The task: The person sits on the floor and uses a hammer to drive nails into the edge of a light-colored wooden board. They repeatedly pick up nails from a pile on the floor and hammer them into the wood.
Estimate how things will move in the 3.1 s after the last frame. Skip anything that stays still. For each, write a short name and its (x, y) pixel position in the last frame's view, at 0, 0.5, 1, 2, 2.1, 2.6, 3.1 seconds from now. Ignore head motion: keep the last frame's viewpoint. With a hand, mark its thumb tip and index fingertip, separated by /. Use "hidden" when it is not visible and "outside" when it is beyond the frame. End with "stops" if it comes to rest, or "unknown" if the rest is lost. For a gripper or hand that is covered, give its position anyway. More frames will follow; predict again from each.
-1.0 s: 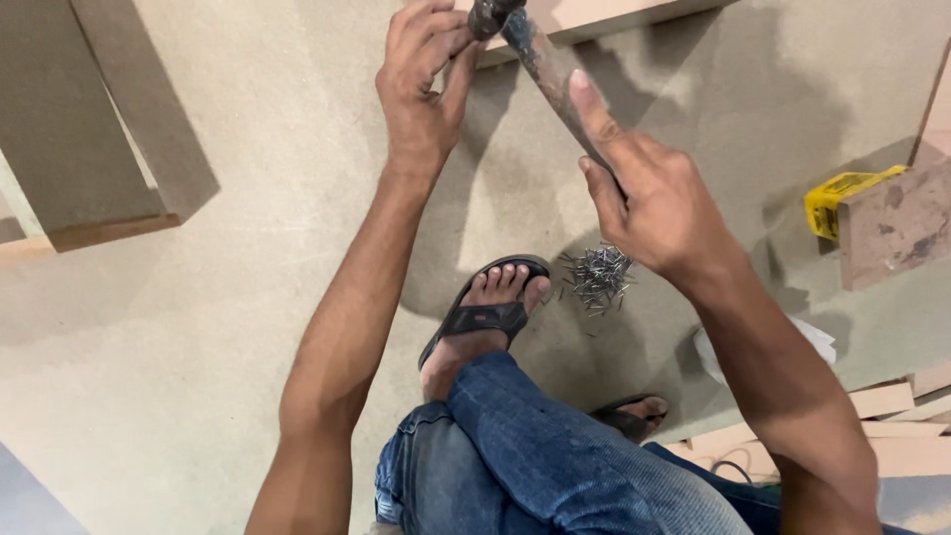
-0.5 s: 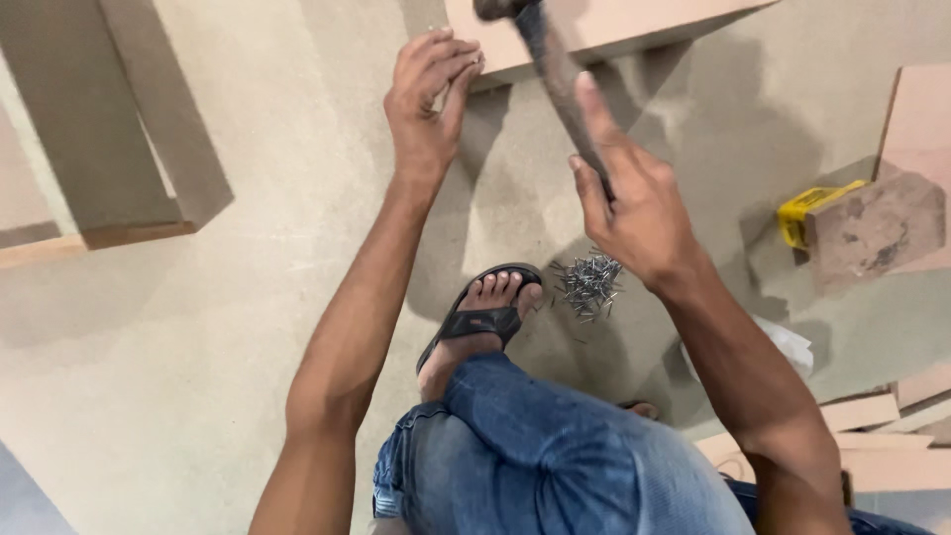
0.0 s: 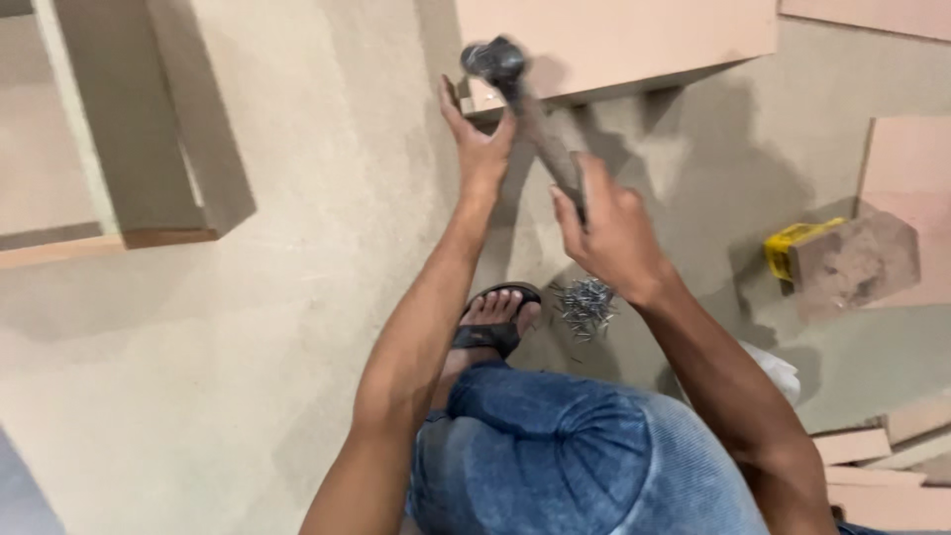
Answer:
wooden-handled hammer: (535, 126) (595, 131) (538, 139) (531, 130) (540, 139) (532, 138) (745, 197)
light-colored wooden board box: (617, 42) (617, 42) (617, 42) (617, 42) (617, 42) (617, 42) (597, 93)
left hand: (521, 102)/(442, 72) (522, 98)/(436, 72) (519, 106)/(434, 75) (519, 109)/(431, 72) (516, 109)/(431, 72) (515, 110)/(438, 75) (426, 109)/(418, 94)
right hand: (564, 187)/(582, 151) (561, 199)/(575, 172) (556, 197)/(574, 169) (550, 195)/(566, 164) (550, 199)/(569, 165) (547, 196)/(563, 168) (738, 165)/(737, 169)

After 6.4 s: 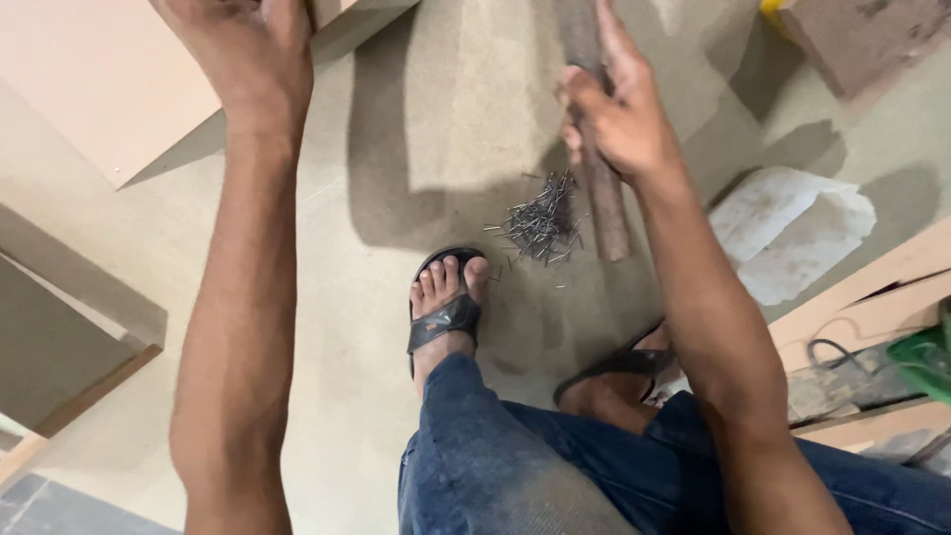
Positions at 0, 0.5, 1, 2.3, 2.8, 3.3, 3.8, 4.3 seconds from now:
wooden-handled hammer: (590, 89) (651, 8) (625, 35) (543, 8) (492, 4) (417, 17) (434, 6) (425, 18)
right hand: (566, 76)/outside outside (601, 69)/outside (571, 91)/outside (517, 106)/outside (496, 103)/(440, 4) (491, 107)/outside (495, 107)/outside

